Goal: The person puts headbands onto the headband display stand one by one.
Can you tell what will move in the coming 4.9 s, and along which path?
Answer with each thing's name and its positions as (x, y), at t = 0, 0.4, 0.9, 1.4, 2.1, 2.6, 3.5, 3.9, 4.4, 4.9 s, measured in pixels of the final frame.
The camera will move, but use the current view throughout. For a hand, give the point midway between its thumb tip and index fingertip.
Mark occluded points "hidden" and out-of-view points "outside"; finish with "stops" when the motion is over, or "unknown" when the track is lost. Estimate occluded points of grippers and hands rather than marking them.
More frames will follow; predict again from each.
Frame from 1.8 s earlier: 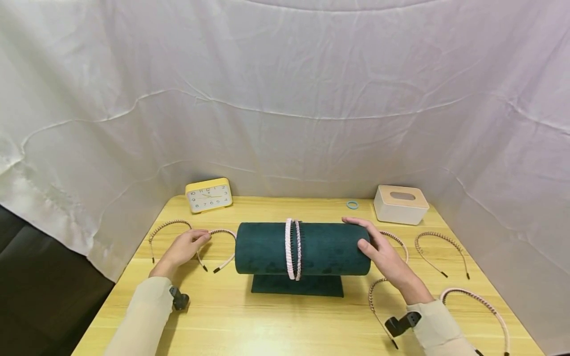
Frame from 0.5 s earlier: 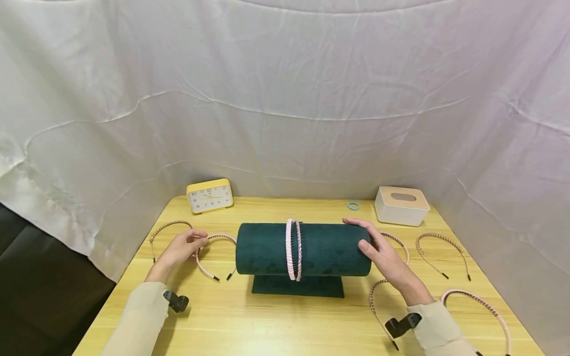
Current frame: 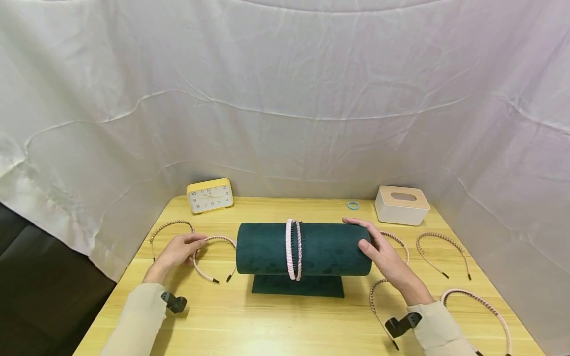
pale pink toothed headband: (205, 239) (198, 239) (190, 245) (188, 246) (192, 244) (204, 241) (226, 242) (231, 243) (237, 244) (237, 244)
left hand: (207, 240) (200, 240) (193, 247) (193, 243) (198, 234) (210, 229) (232, 228) (237, 228) (242, 230) (242, 232)

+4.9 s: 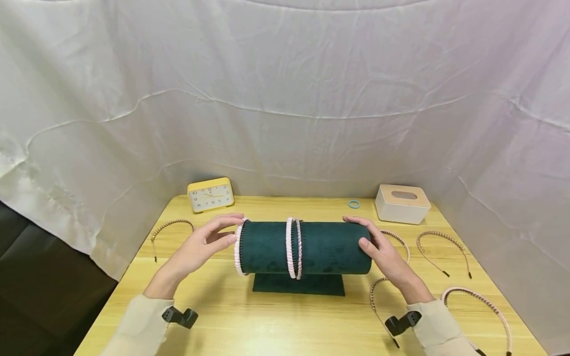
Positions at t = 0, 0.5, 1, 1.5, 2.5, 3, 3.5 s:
pale pink toothed headband: (238, 243) (246, 245) (261, 246) (271, 246) (280, 246) stops
left hand: (242, 231) (250, 231) (264, 231) (275, 233) (284, 233) (270, 222) (232, 209)

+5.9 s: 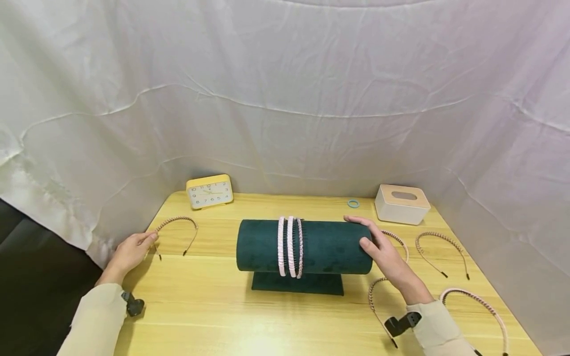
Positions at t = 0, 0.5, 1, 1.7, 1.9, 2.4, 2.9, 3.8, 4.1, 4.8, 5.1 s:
thin pink braided headband: (176, 218) (182, 224) (192, 231) (192, 231) (191, 231) (192, 231) (191, 230) (192, 234) (189, 236) (185, 241) (183, 242)
left hand: (156, 232) (163, 241) (173, 247) (175, 238) (177, 236) (184, 238) (181, 237) (186, 235) (183, 242) stops

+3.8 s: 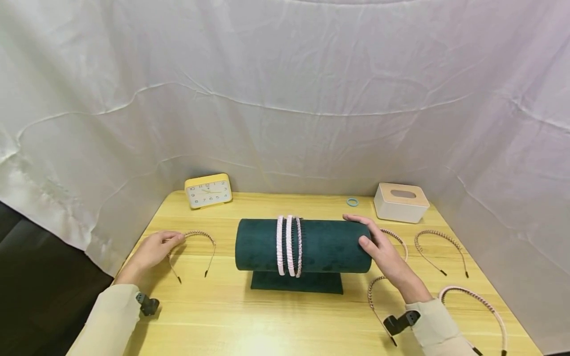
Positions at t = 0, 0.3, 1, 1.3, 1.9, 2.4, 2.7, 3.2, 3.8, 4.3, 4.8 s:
thin pink braided headband: (191, 233) (188, 236) (184, 240) (182, 241) (178, 243) (168, 239) (172, 242) (182, 245) (205, 243) (216, 242) (229, 242)
left hand: (185, 235) (182, 241) (183, 242) (184, 243) (180, 243) (173, 237) (180, 235) (192, 232) (212, 228) (224, 227) (237, 226)

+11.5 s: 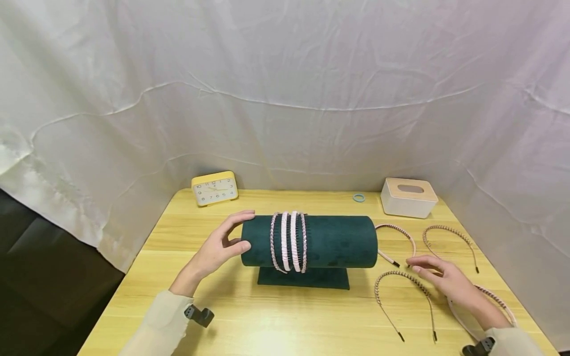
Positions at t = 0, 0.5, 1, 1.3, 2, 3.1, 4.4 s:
thin pink braided headband: (397, 273) (397, 273) (400, 273) (399, 273) (402, 269) (410, 271) (409, 241)
right hand: (412, 263) (407, 270) (404, 273) (404, 274) (407, 272) (413, 271) (410, 239)

